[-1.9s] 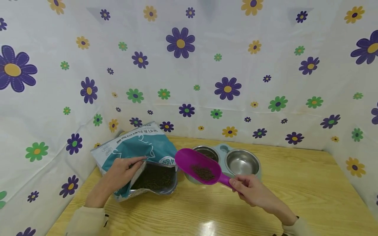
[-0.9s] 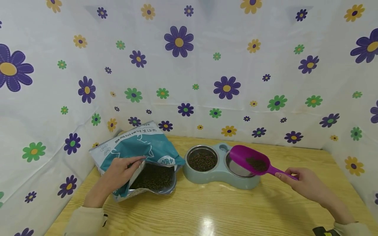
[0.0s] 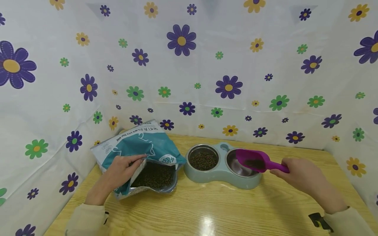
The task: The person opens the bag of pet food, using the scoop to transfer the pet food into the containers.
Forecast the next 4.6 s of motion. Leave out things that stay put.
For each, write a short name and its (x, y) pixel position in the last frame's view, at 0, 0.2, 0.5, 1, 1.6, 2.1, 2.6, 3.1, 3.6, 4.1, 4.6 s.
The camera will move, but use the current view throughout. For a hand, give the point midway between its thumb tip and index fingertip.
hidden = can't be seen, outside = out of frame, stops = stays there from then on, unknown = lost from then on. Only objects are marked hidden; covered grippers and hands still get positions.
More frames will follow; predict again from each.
magenta plastic scoop: (257, 161) (258, 161) (259, 161) (251, 160) (210, 182) (184, 185) (173, 183) (166, 180) (165, 180) (166, 181) (169, 180)
right hand: (266, 171) (266, 172) (266, 173) (263, 177) (231, 192) (200, 193) (186, 187) (178, 185) (180, 186) (186, 189) (190, 189)

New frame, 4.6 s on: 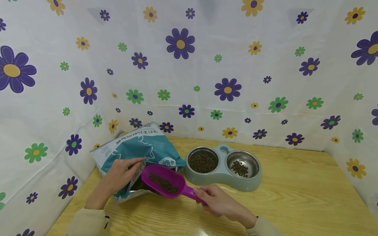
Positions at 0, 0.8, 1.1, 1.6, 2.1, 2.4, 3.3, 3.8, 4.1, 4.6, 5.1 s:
magenta plastic scoop: (168, 183) (184, 175) (212, 170) (245, 165) (253, 166) (256, 165) (257, 163) (259, 163) (258, 163) (256, 160) (229, 170)
right hand: (190, 192) (205, 188) (229, 185) (255, 180) (263, 180) (264, 179) (265, 181) (265, 180) (266, 180) (262, 177) (244, 187)

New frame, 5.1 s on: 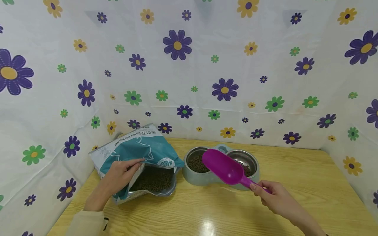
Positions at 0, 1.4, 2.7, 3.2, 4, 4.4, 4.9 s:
magenta plastic scoop: (227, 169) (175, 186) (166, 183) (165, 184) (177, 180) (216, 164) (244, 164)
right hand: (242, 186) (183, 194) (181, 191) (184, 194) (199, 191) (231, 182) (257, 183)

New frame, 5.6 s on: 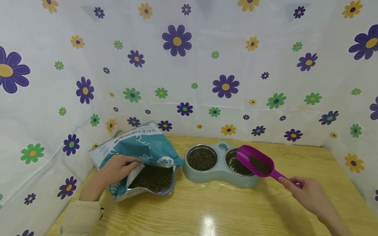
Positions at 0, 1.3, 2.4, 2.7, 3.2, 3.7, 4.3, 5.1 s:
magenta plastic scoop: (260, 164) (258, 163) (259, 161) (237, 165) (195, 184) (178, 184) (173, 185) (163, 183)
right hand: (270, 178) (264, 178) (265, 177) (251, 181) (213, 192) (190, 196) (181, 196) (178, 192)

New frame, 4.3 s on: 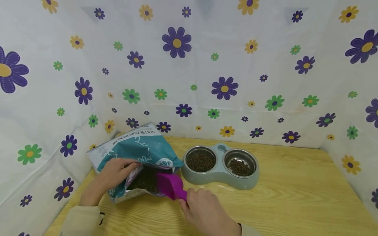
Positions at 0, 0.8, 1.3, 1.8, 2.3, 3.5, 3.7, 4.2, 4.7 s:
magenta plastic scoop: (172, 186) (162, 184) (163, 185) (170, 186) (162, 184) (167, 185) (168, 184) (181, 179) (229, 169)
right hand: (180, 198) (177, 194) (180, 194) (178, 198) (176, 190) (189, 197) (190, 196) (204, 192) (244, 185)

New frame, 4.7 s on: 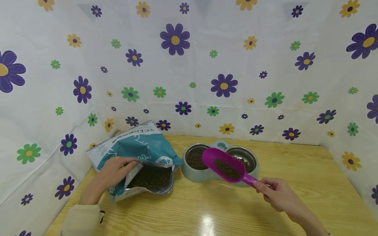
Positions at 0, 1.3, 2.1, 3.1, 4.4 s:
magenta plastic scoop: (229, 167) (261, 163) (259, 161) (255, 156) (184, 183)
right hand: (244, 182) (270, 175) (265, 178) (262, 174) (198, 192)

